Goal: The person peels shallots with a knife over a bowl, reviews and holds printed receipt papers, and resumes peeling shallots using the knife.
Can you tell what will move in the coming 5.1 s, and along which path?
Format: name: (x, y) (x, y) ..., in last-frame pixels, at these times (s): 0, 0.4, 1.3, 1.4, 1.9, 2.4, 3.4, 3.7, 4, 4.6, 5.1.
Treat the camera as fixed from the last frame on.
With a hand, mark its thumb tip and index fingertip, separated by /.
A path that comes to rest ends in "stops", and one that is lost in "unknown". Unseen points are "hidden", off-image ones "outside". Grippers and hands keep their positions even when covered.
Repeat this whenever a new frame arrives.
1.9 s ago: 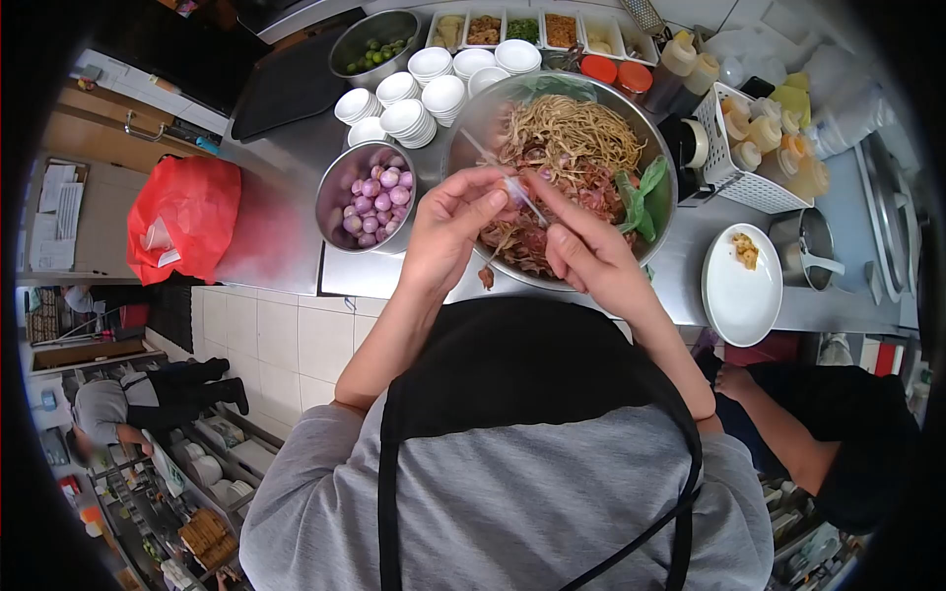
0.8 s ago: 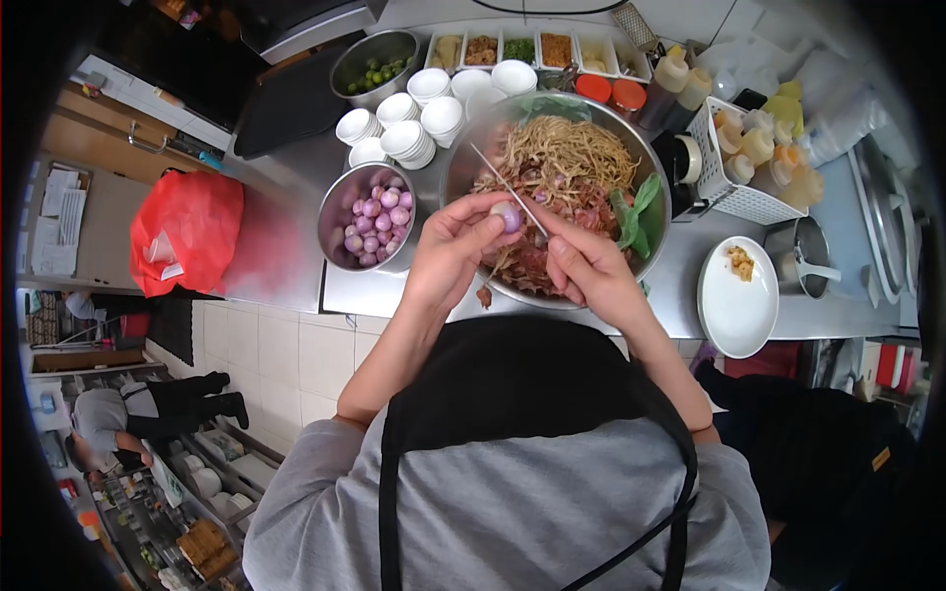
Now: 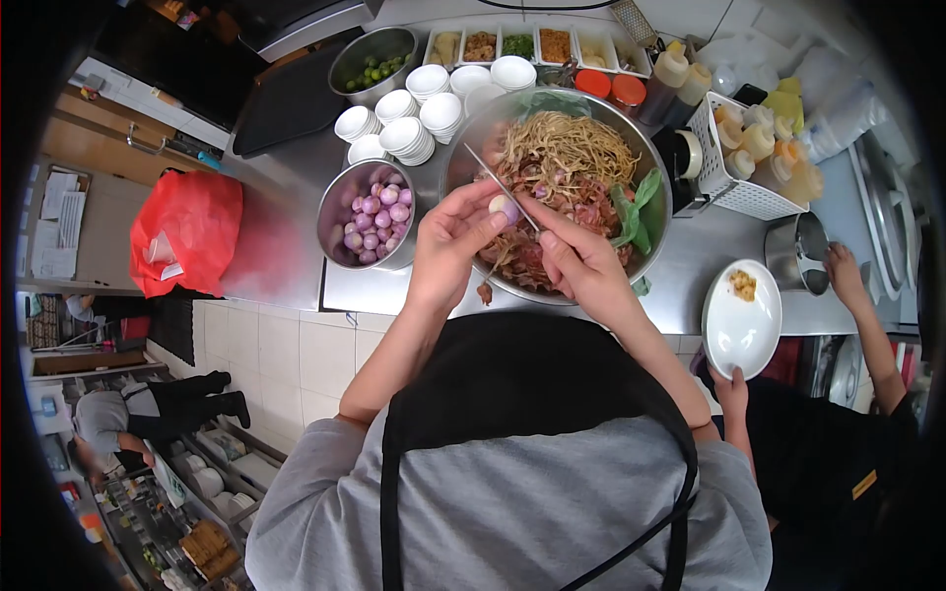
kitchen knife: (519, 207) (540, 196) (542, 205) (517, 215) (530, 206) (528, 208) (544, 194) (540, 196) (576, 182) (592, 220) (570, 170)
left hand: (500, 217)/(500, 183) (490, 207)/(501, 181) (506, 211)/(513, 182) (509, 215)/(516, 185) (502, 208)/(509, 184) (505, 208)/(512, 180) (498, 200)/(514, 180) (511, 207)/(513, 177) (497, 205)/(508, 173) (520, 210)/(521, 189) (547, 267)/(558, 262)
right hand: (546, 237)/(527, 198) (562, 228)/(548, 189) (568, 230)/(551, 189) (552, 245)/(534, 200) (553, 243)/(533, 201) (556, 244)/(536, 200) (560, 226)/(542, 193) (561, 229)/(541, 197) (591, 215)/(576, 183) (601, 246)/(591, 214) (571, 186)/(575, 175)

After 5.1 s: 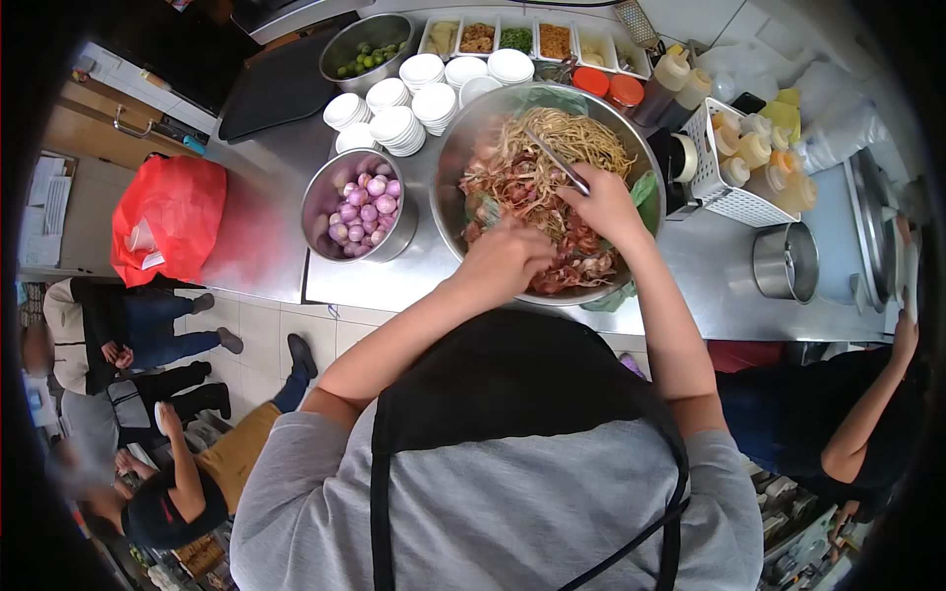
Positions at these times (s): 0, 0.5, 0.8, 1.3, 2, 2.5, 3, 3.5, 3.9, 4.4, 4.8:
kitchen knife: (566, 168) (599, 141) (600, 202) (535, 198) (542, 194) (547, 201) (589, 186) (529, 207) (526, 201) (532, 210) (565, 203)
round purple shallot: hidden hidden (501, 157) (510, 178) (523, 188) (528, 189) (520, 195) (515, 210) (516, 209) (516, 202) (522, 203)
left hand: (539, 266)/(550, 262) (541, 189)/(550, 175) (496, 161)/(506, 140) (516, 185)/(510, 167) (529, 203)/(520, 179) (527, 188)/(531, 163) (506, 196)/(518, 173) (512, 212)/(516, 181) (513, 218)/(515, 182) (519, 212)/(509, 169) (512, 204)/(506, 162)
right hand: (566, 185)/(570, 174) (587, 155)/(588, 135) (602, 204)/(592, 174) (546, 213)/(537, 187) (548, 198)/(545, 196) (560, 199)/(551, 200) (598, 205)/(610, 173) (549, 250)/(537, 193) (546, 240)/(537, 205) (544, 233)/(535, 200) (572, 220)/(558, 198)

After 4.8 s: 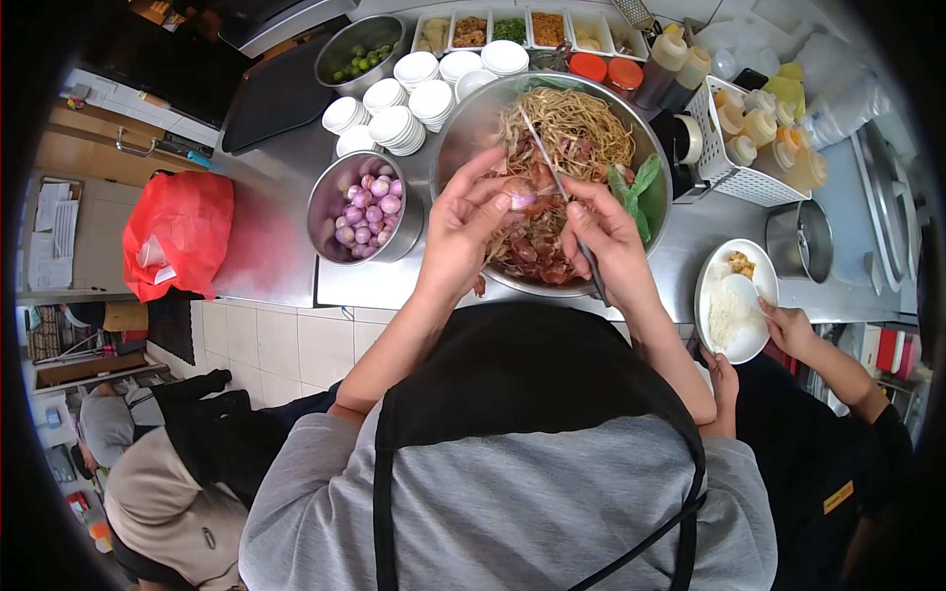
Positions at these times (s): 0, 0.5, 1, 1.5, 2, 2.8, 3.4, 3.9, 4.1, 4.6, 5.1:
kitchen knife: (563, 192) (556, 202) (569, 202) (571, 197) (543, 195) (574, 197) (564, 186) (546, 198) (534, 208) (561, 184) (538, 200)
left hand: (508, 197)/(501, 155) (521, 201)/(526, 171) (518, 207)/(533, 178) (510, 197)/(528, 168) (505, 193)/(513, 168) (513, 201)/(519, 173) (517, 204)/(523, 171) (524, 214)/(524, 170) (525, 213)/(520, 167) (505, 196)/(514, 165) (507, 197)/(522, 168)
right hand: (571, 209)/(557, 187) (578, 242)/(565, 196) (581, 227)/(561, 194) (583, 221)/(566, 188) (559, 235)/(543, 188) (589, 233)/(578, 195) (578, 233)/(563, 183) (570, 238)/(551, 195) (557, 248)/(539, 202) (579, 224)/(562, 179) (561, 237)/(546, 181)

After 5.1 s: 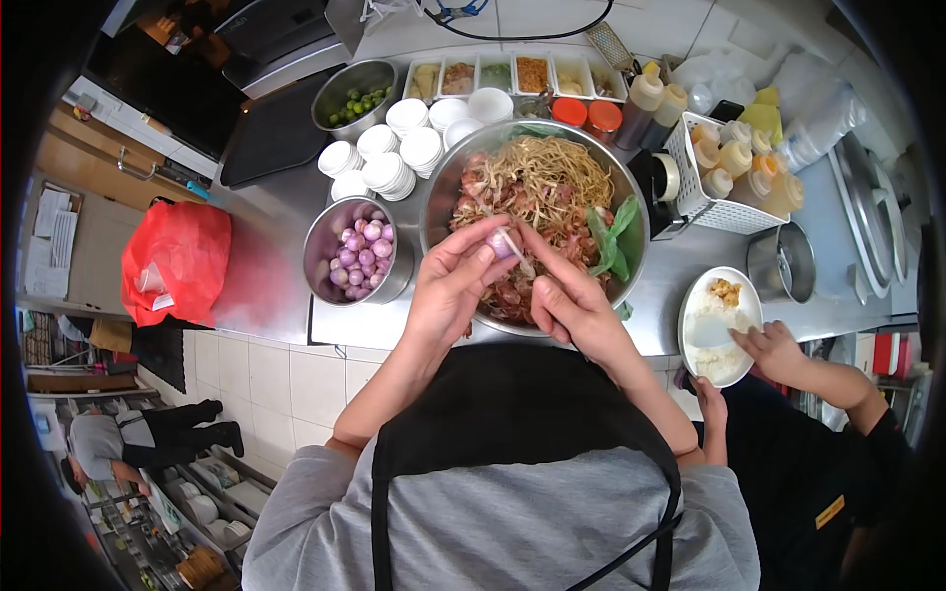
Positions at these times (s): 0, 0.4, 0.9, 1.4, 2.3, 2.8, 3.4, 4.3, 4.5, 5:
kitchen knife: (516, 250) (533, 248) (513, 252) (530, 249) (531, 237) (527, 254) (542, 222) (533, 239) (551, 228) (570, 256)
round purple shallot: (503, 242) (500, 241) (498, 243) (501, 243) (502, 238) (506, 236) (496, 245) (500, 244) (498, 243) (355, 253)
left hand: (488, 248)/(502, 219) (488, 245)/(505, 217) (486, 247)/(498, 220) (486, 246)/(497, 218) (486, 242)/(496, 219) (491, 243)/(497, 220) (489, 246)/(495, 217) (490, 249)/(494, 215) (484, 244)/(499, 216) (376, 242)/(373, 226)
right hand: (537, 283)/(524, 231) (546, 272)/(526, 234) (532, 280)/(518, 233) (546, 272)/(526, 236) (545, 275)/(532, 229) (547, 278)/(541, 225) (553, 259)/(544, 224) (550, 275)/(535, 236) (566, 267)/(552, 232) (581, 281)/(572, 246)

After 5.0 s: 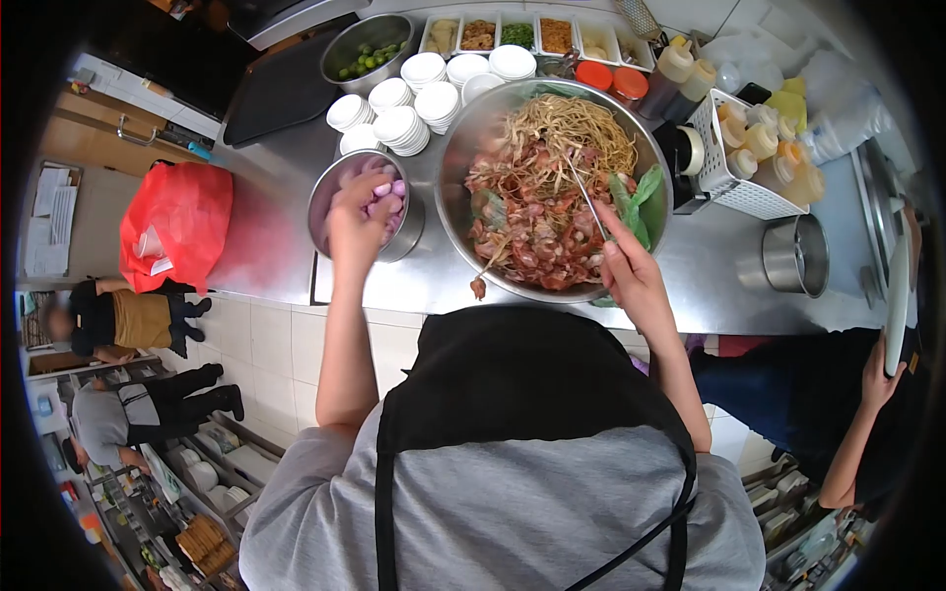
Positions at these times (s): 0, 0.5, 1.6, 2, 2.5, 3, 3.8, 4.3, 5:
kitchen knife: (597, 220) (617, 193) (572, 4) outside outside outside (632, 117) (623, 192) (585, 173)
bunch of shallots with dried stalks: (568, 139) (568, 139) (576, 77) (580, 65) (620, 80) (625, 90) (562, 143) stops
left hand: (388, 196)/(385, 179) (553, 275)/(562, 264) (496, 167)/(498, 155) (543, 178)/(543, 175) (547, 164)/(547, 139) (496, 138)/(498, 116) (498, 137)/(497, 118) (573, 177)/(568, 163) (541, 150)/(551, 146)
right hand: (607, 247)/(599, 210) (606, 205)/(618, 171) (589, 43)/(588, 25) (602, 29)/(602, 11) (654, 37)/(655, 20) (662, 50)/(653, 27) (623, 150)/(651, 105) (629, 207)/(618, 180) (597, 196)/(581, 179)

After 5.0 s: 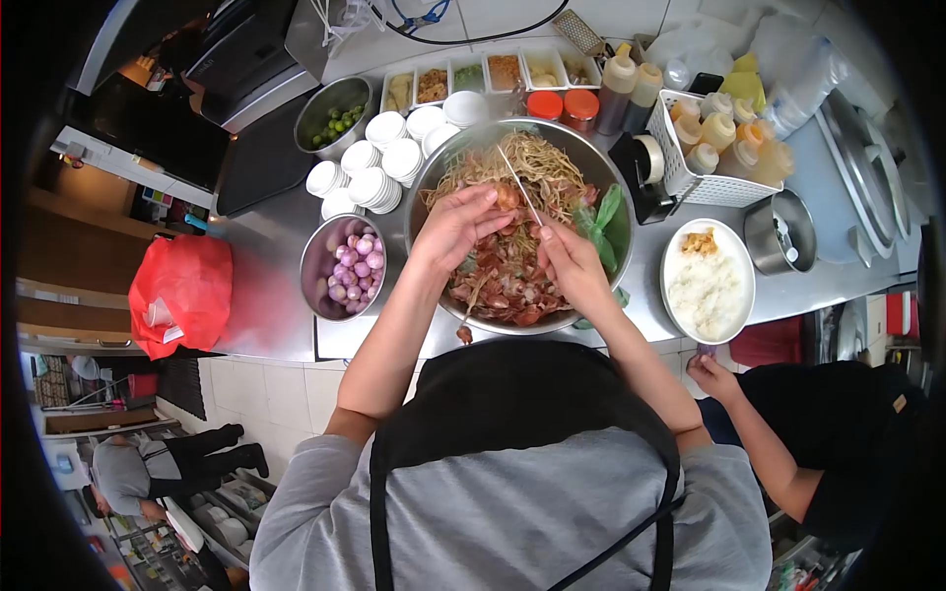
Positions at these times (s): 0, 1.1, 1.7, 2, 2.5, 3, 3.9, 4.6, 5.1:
kitchen knife: (532, 208) (486, 201) (527, 196) (524, 194) (475, 242) (490, 227) (481, 239) (496, 229) (485, 228)
reddish-brown shallot: (506, 198) (481, 210) (475, 221) (462, 219) (472, 230) (471, 234) (465, 241) (467, 243) (455, 240)
left hand: (489, 195)/(500, 188) (488, 217)/(485, 203) (464, 229)/(472, 201) (454, 228)/(461, 198) (467, 243)/(462, 211) (480, 253)/(464, 220) (470, 243)/(466, 228) (459, 242)/(466, 226) (461, 241)/(462, 216)
right hand: (545, 229)/(531, 214) (504, 220)/(502, 201) (531, 199)/(523, 192) (538, 222)/(525, 189) (493, 271)/(489, 222) (506, 257)/(491, 219) (510, 263)/(492, 227) (515, 249)/(494, 232) (505, 263)/(485, 226)

